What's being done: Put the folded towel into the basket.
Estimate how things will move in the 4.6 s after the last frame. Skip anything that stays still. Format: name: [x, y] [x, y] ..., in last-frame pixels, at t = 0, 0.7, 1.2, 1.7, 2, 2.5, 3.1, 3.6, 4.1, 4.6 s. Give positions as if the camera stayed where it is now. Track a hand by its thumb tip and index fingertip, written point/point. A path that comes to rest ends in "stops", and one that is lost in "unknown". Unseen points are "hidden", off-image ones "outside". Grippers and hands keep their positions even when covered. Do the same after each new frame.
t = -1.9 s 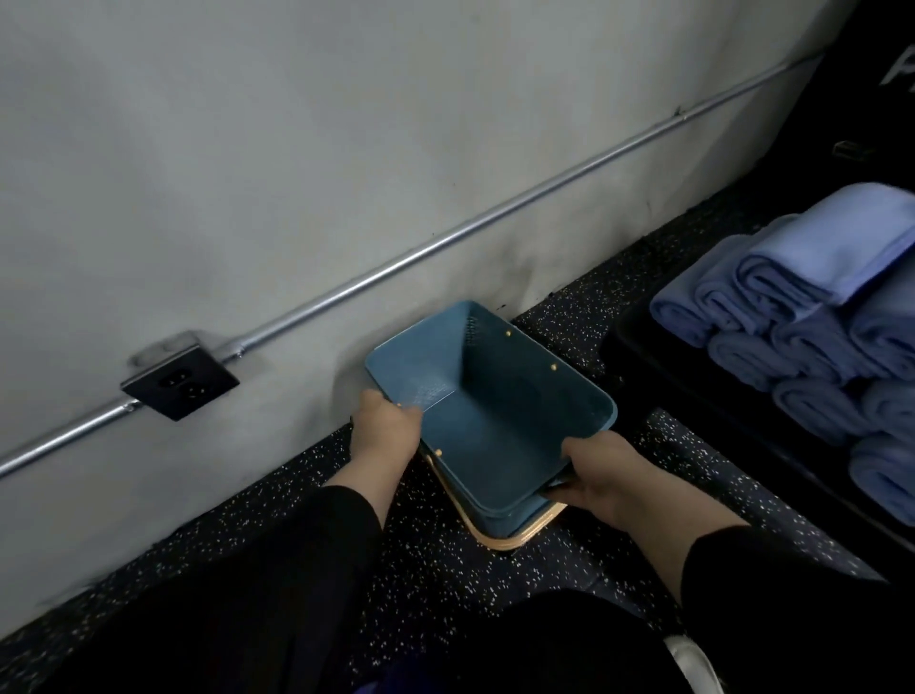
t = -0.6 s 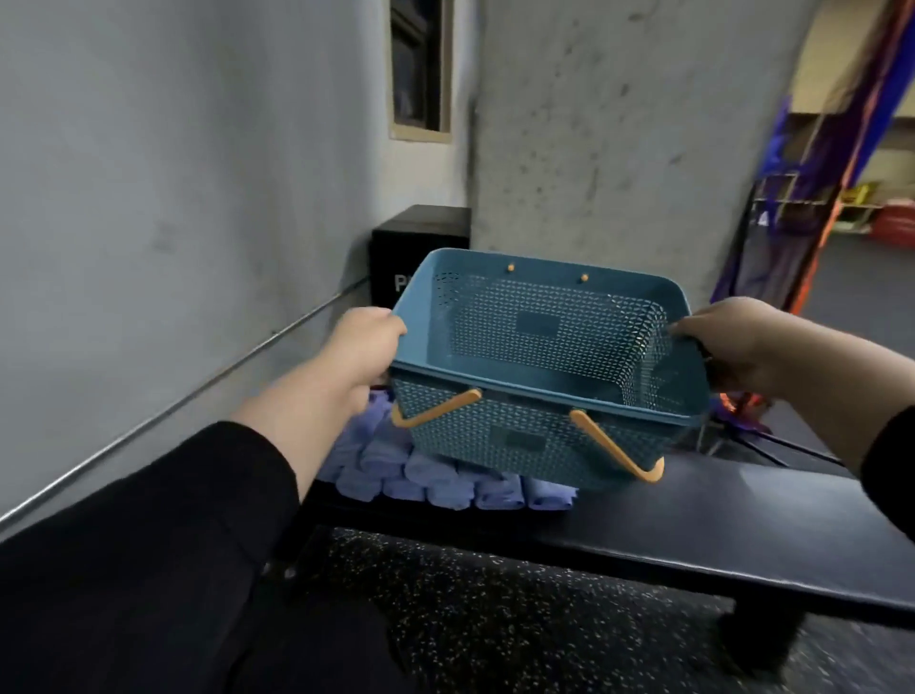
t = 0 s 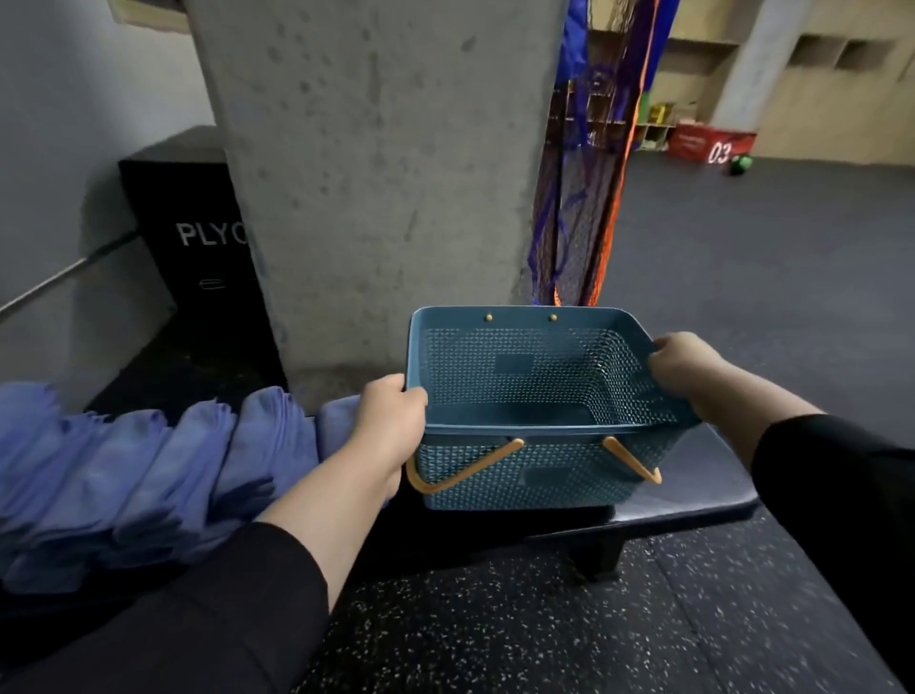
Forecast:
folded blue towel: [337, 425] [337, 425] [318, 457] [270, 428] [232, 382] [472, 343] [466, 396] [456, 404] stops
left hand: [416, 399]/[433, 403] [344, 359]/[361, 367] [229, 395]/[238, 405] [243, 382]/[252, 379] [331, 383]/[330, 384] [407, 375]/[414, 391] [446, 382]/[444, 405] [446, 383]/[442, 402] [258, 364]/[278, 355] [176, 409]/[203, 401]
right hand: [657, 364]/[644, 373] [525, 268]/[524, 260] [342, 444]/[381, 445] [326, 415]/[335, 415] [332, 355]/[331, 361] [510, 331]/[522, 340] [479, 405]/[484, 417] [474, 394]/[495, 392] [348, 263]/[359, 288] [241, 451]/[277, 455]

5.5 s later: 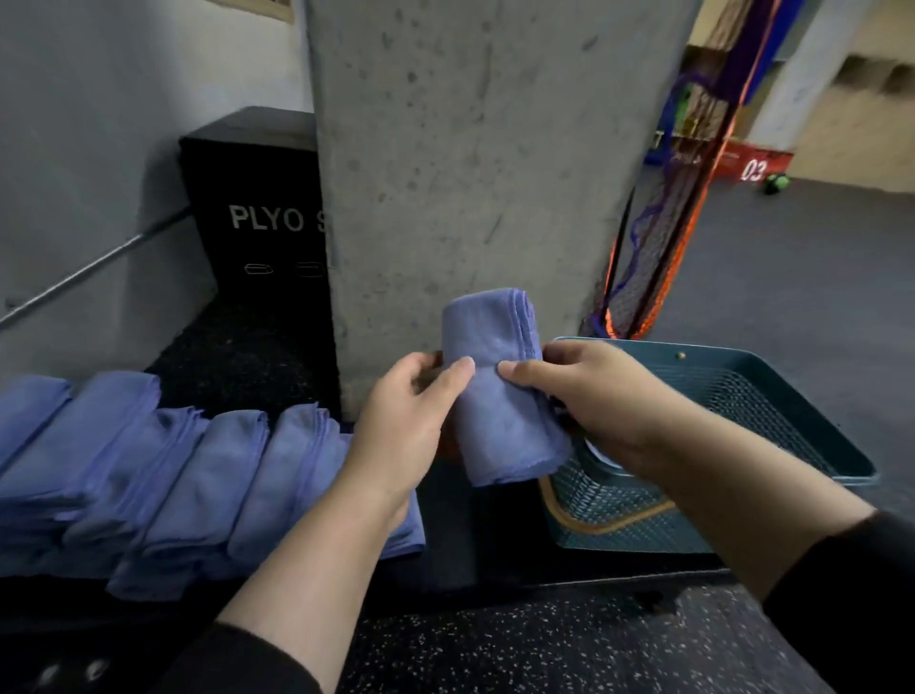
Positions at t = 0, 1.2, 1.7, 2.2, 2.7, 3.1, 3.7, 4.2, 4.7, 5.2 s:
folded blue towel: [500, 386] [627, 465] [576, 484] [569, 474] stops
folded blue towel: [406, 527] [406, 527] [406, 527] [406, 527] [387, 483] [365, 436] [581, 382] [634, 481] [616, 471] [616, 471]
left hand: [463, 363]/[467, 370] [584, 423]/[597, 416] [518, 433]/[506, 444] [298, 375]/[309, 393] [242, 389]/[260, 402] [282, 387]/[291, 391] [501, 360]/[502, 373] [505, 410]/[493, 399] [451, 367]/[454, 375] [218, 441]/[241, 441]
right hand: [503, 369]/[501, 379] [624, 451]/[646, 469] [576, 479]/[600, 502] [383, 322]/[395, 337] [383, 476]/[418, 480] [382, 432]/[380, 428] [582, 362]/[588, 375] [641, 486]/[648, 496] [575, 404]/[620, 429] [292, 456]/[309, 466]

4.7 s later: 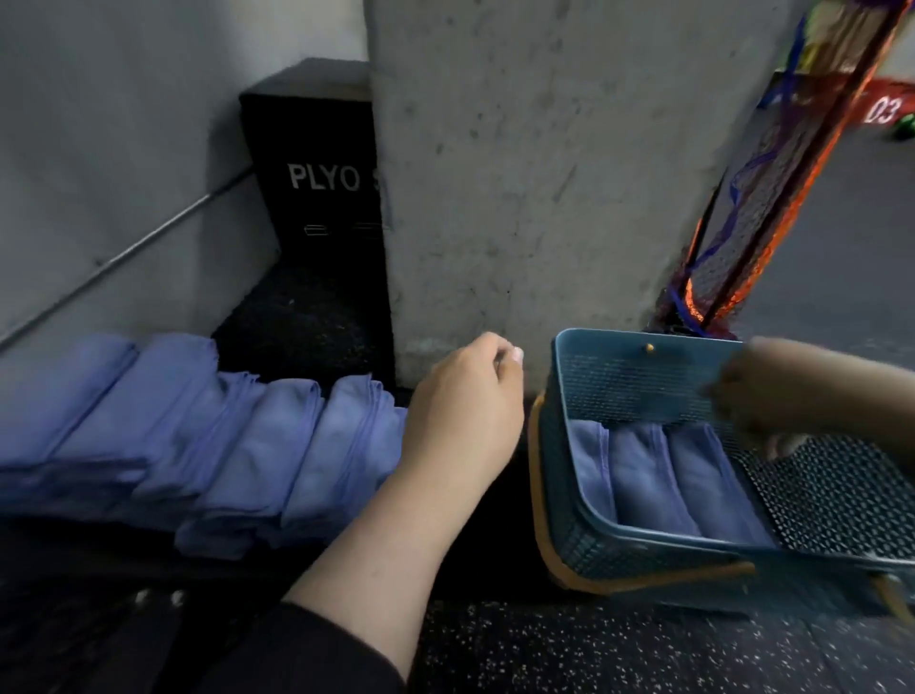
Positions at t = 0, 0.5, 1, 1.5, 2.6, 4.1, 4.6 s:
folded blue towel: [337, 451] [337, 451] [342, 454] [331, 426] [770, 460] [761, 491] [761, 491]
folded blue towel: [383, 451] [383, 451] [383, 451] [383, 451] [383, 451] [369, 483] [366, 444]
left hand: [510, 346]/[513, 355] [255, 417]/[279, 417] [302, 469]/[302, 483] [315, 419]/[310, 414] [589, 399]/[529, 351] [275, 386]/[295, 375] [307, 381]/[302, 373]
right hand: [657, 394]/[712, 427] [331, 439]/[349, 449] [338, 475]/[374, 483] [350, 441]/[348, 403] [789, 466]/[801, 470] [361, 470]/[393, 470] [366, 447]/[367, 436]

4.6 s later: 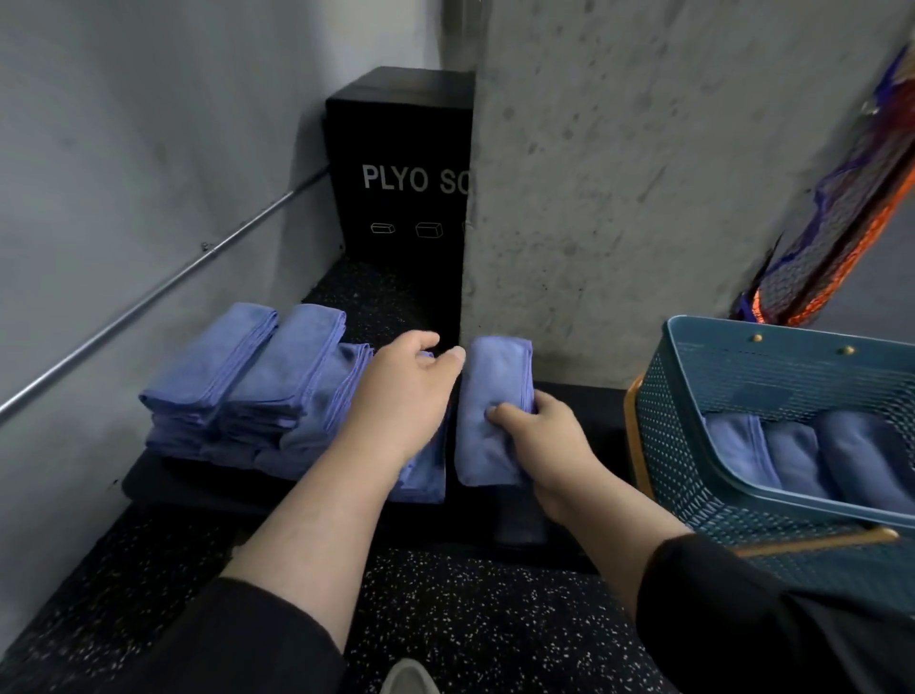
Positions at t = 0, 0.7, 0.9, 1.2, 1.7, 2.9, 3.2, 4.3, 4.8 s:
folded blue towel: [495, 409] [720, 373] [819, 332] [757, 409] [711, 437] [723, 428] stops
folded blue towel: [401, 401] [401, 401] [401, 401] [401, 401] [401, 401] [403, 396] [400, 380] [810, 431] [803, 451]
left hand: [460, 344]/[446, 340] [675, 298]/[659, 336] [685, 296]/[678, 332] [697, 378]/[661, 371] [703, 379]/[682, 377] [376, 400]/[389, 426] [371, 372]/[374, 359] [696, 378]/[664, 367] [688, 367]/[660, 363]
right hand: [492, 412]/[490, 404] [708, 363]/[682, 332] [795, 330]/[787, 317] [753, 420]/[769, 415] [712, 422]/[747, 408] [391, 420]/[409, 424] [400, 399]/[404, 387] [813, 425]/[843, 437] [792, 422]/[855, 449]

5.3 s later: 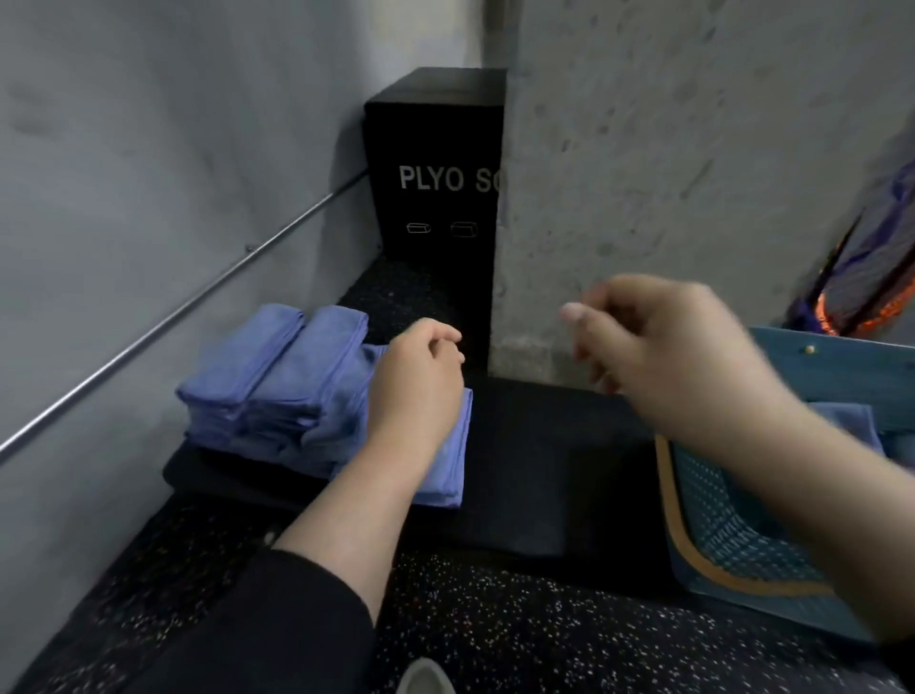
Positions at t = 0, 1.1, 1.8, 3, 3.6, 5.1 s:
folded blue towel: [902, 451] [902, 451] [902, 451] [827, 477] [808, 463] [808, 463]
folded blue towel: [448, 455] [587, 381] outside outside outside hidden
folded blue towel: [310, 358] [310, 358] hidden hidden hidden [329, 347]
left hand: [438, 343]/[468, 340] [569, 326]/[576, 355] [755, 385]/[728, 365] [752, 396]/[724, 372] [790, 401]/[724, 369] [275, 376]/[287, 361]
right hand: [564, 307]/[577, 344] [607, 358]/[595, 364] outside [863, 508]/[832, 479] [902, 473]/[873, 457] [318, 355]/[326, 358]

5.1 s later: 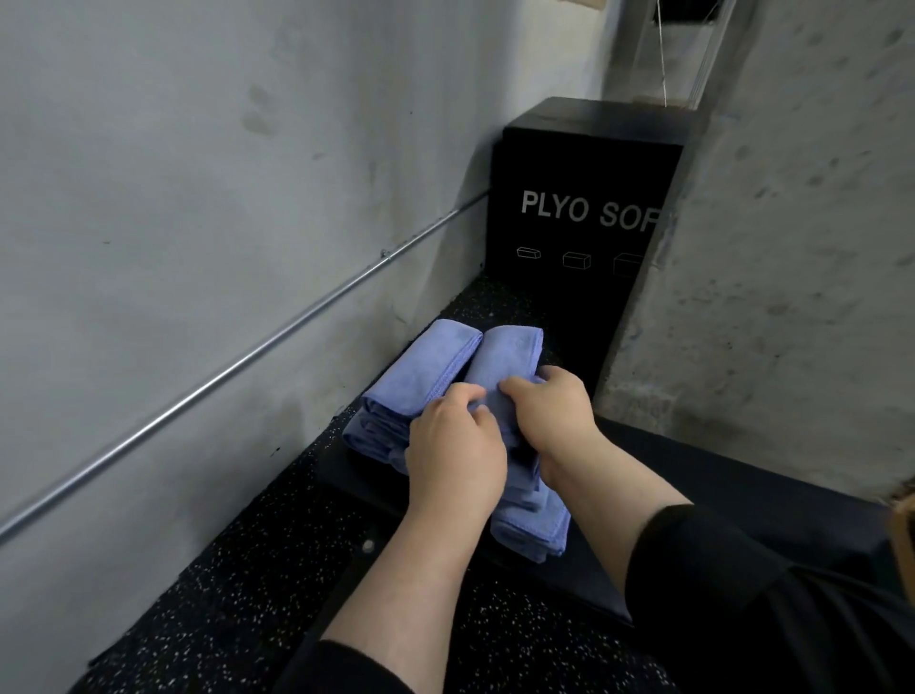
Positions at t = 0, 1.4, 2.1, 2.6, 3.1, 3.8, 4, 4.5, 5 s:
folded blue towel: [503, 375] [823, 408] outside outside outside hidden hidden hidden hidden
pair of folded blue towels: [532, 508] [532, 508] [532, 508] [532, 508] [532, 508] [532, 508] [532, 508] [553, 458] [596, 464]
left hand: [476, 403]/[481, 387] [781, 389]/[764, 394] outside outside outside [649, 429]/[656, 448] [538, 429]/[533, 437] [544, 457]/[529, 422] [590, 433]/[562, 404]
right hand: [508, 385]/[516, 389] [809, 355]/[771, 370] outside outside outside [751, 448]/[756, 484] [596, 472]/[605, 488] [551, 464]/[551, 479] [623, 448]/[610, 455]

